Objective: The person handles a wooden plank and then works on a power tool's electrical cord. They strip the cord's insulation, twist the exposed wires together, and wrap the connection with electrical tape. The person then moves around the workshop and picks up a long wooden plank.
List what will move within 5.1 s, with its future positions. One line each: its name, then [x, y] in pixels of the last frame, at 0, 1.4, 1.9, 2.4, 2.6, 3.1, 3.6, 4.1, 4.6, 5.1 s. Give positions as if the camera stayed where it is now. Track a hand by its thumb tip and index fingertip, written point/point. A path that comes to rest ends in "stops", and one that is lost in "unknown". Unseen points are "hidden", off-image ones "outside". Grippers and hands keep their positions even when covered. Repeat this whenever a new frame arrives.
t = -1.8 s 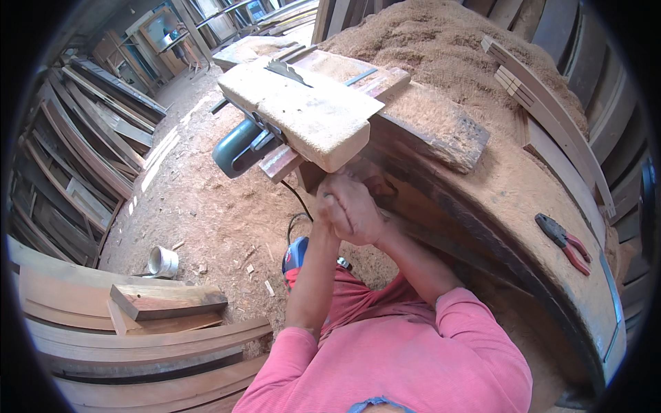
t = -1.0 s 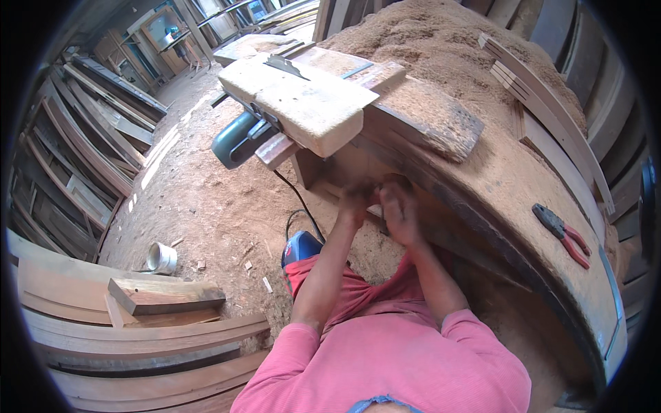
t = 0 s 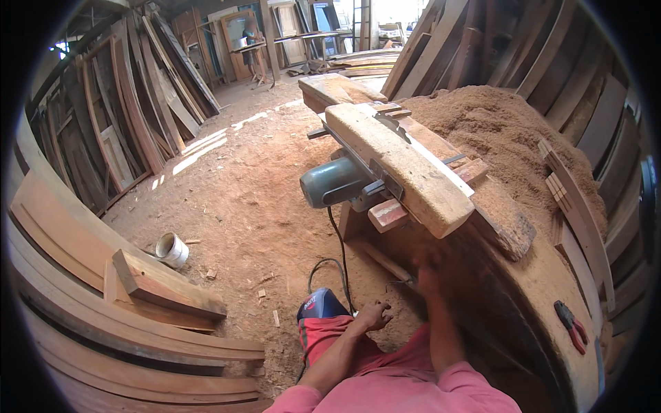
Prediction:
thin blue-grey cord strip: hidden [386, 253] [409, 226] [394, 279] [398, 265] [408, 264] [400, 260] [404, 258] [411, 244] [396, 249]
left hand: [393, 317]/[390, 307] [367, 267]/[365, 262] [411, 255]/[408, 241] [406, 227]/[401, 210] [410, 220]/[403, 209] [412, 214]/[408, 204] [392, 202]/[397, 195] [383, 205]/[385, 200] [392, 260]/[391, 260] [386, 304]/[382, 303]
right hand: [426, 250]/[421, 256] [421, 265]/[417, 257] [422, 209]/[425, 203] [419, 226]/[417, 214] [429, 213]/[430, 202] [426, 205]/[432, 197] [424, 213]/[427, 206] [424, 217]/[426, 210] [430, 202]/[426, 201] [416, 197]/[415, 194]

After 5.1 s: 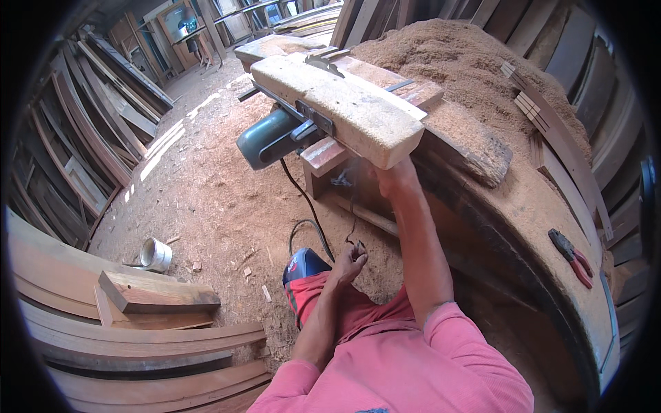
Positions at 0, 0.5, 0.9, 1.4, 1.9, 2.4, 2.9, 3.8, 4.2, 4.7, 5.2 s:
thin blue-grey cord strip: [353, 196] [355, 204] [358, 197] [360, 197] [348, 190] [344, 156] [339, 155] [360, 195] [359, 190] [356, 185] [357, 197]
left hand: [366, 256]/[362, 255] [367, 269]/[363, 263] [370, 272]/[366, 265] [369, 272]/[366, 265] [374, 258]/[372, 253] [365, 147]/[363, 144] [360, 134]/[356, 128] [354, 124]/[349, 117] [356, 129]/[351, 120] [340, 156]/[337, 150] [349, 194]/[347, 192]
right hand: [361, 136]/[361, 133] [367, 142]/[368, 138] [372, 136]/[374, 134] [369, 130]/[372, 128] [377, 145]/[370, 137] [390, 145]/[383, 132] [391, 149]/[381, 139] [377, 153]/[367, 144] [374, 141]/[365, 141] [368, 137]/[366, 140] [366, 131]/[367, 135]

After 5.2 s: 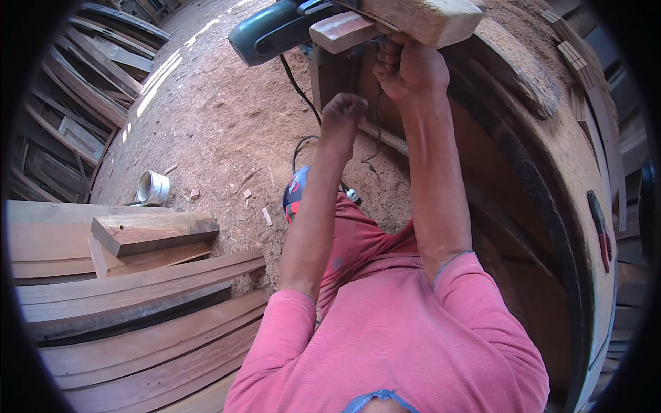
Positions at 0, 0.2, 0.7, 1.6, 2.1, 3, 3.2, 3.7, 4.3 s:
thin blue-grey cord strip: [377, 103] [372, 103] [366, 108] [370, 109] [357, 116] [360, 103] [366, 109] [361, 106] [371, 113]
left hand: [364, 104]/[362, 102] [368, 115]/[367, 114] [367, 159]/[365, 159] [363, 163]/[362, 165] [366, 165]/[364, 168] stops
right hand: [391, 30]/[393, 34] [395, 27]/[395, 36] [393, 34]/[393, 35] [394, 29]/[390, 32] [385, 36]/[386, 49] [392, 33]/[390, 33] [395, 34]/[393, 34] [386, 38]/[387, 37] [392, 56]/[388, 60]

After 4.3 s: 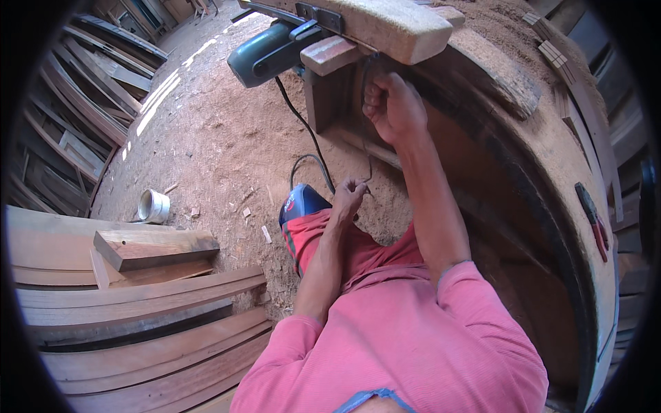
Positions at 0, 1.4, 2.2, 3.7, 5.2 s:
thin blue-grey cord strip: [364, 129] [352, 128] [352, 124] [366, 119] [360, 165]
left hand: [365, 183]/[363, 187] [366, 186]/[363, 189] [367, 186]/[364, 190] [352, 166]/[339, 159] [321, 175]/[332, 184]
right hand: [380, 74]/[377, 78] [384, 59]/[379, 58] [385, 68]/[382, 66] [410, 129]/[384, 106] [422, 154]/[420, 142]

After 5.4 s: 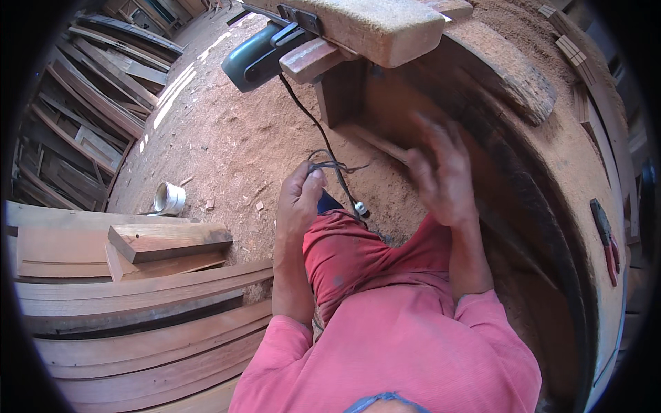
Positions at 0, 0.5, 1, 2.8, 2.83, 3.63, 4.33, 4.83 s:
thin blue-grey cord strip: [330, 165] [369, 158] [365, 160] [333, 179] [333, 180] [354, 192] [359, 206] [350, 189]
left hand: [317, 173]/[323, 185] [327, 177]/[332, 190] [333, 175]/[330, 153] [313, 162]/[331, 170] [310, 162]/[328, 170] [355, 185]/[365, 198] [354, 181]/[372, 202] [349, 183]/[356, 195]
right hand: [411, 152]/[411, 123] [387, 154]/[380, 148] [372, 155]/[368, 148] [359, 204]/[360, 201] [359, 210]/[359, 207] [363, 179]/[365, 180] [365, 197]/[364, 195] [373, 186]/[372, 183]

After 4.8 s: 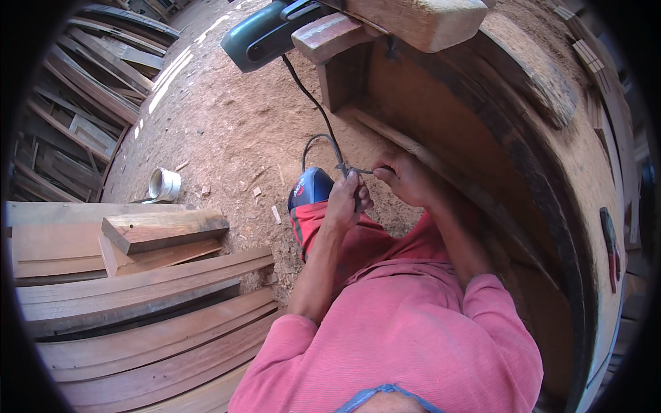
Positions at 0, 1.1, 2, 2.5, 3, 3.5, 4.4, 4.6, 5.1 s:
thin blue-grey cord strip: [353, 178] [359, 189] [357, 186] [377, 208] [370, 188] [368, 205] [373, 186] stops
left hand: [353, 171]/[359, 183] [355, 190]/[357, 188] [356, 187]/[356, 191] [371, 217]/[374, 224] [362, 195]/[363, 194] [374, 208]/[372, 203] [369, 192]/[370, 186] [369, 190]/[371, 181] [371, 194]/[369, 191]
right hand: [378, 175]/[377, 172] [379, 216]/[378, 215] [371, 213]/[370, 210] [370, 189]/[366, 187] [380, 203]/[381, 199] [378, 199]/[378, 196] [381, 185]/[378, 189] [383, 188]/[380, 188] [378, 196]/[378, 191]

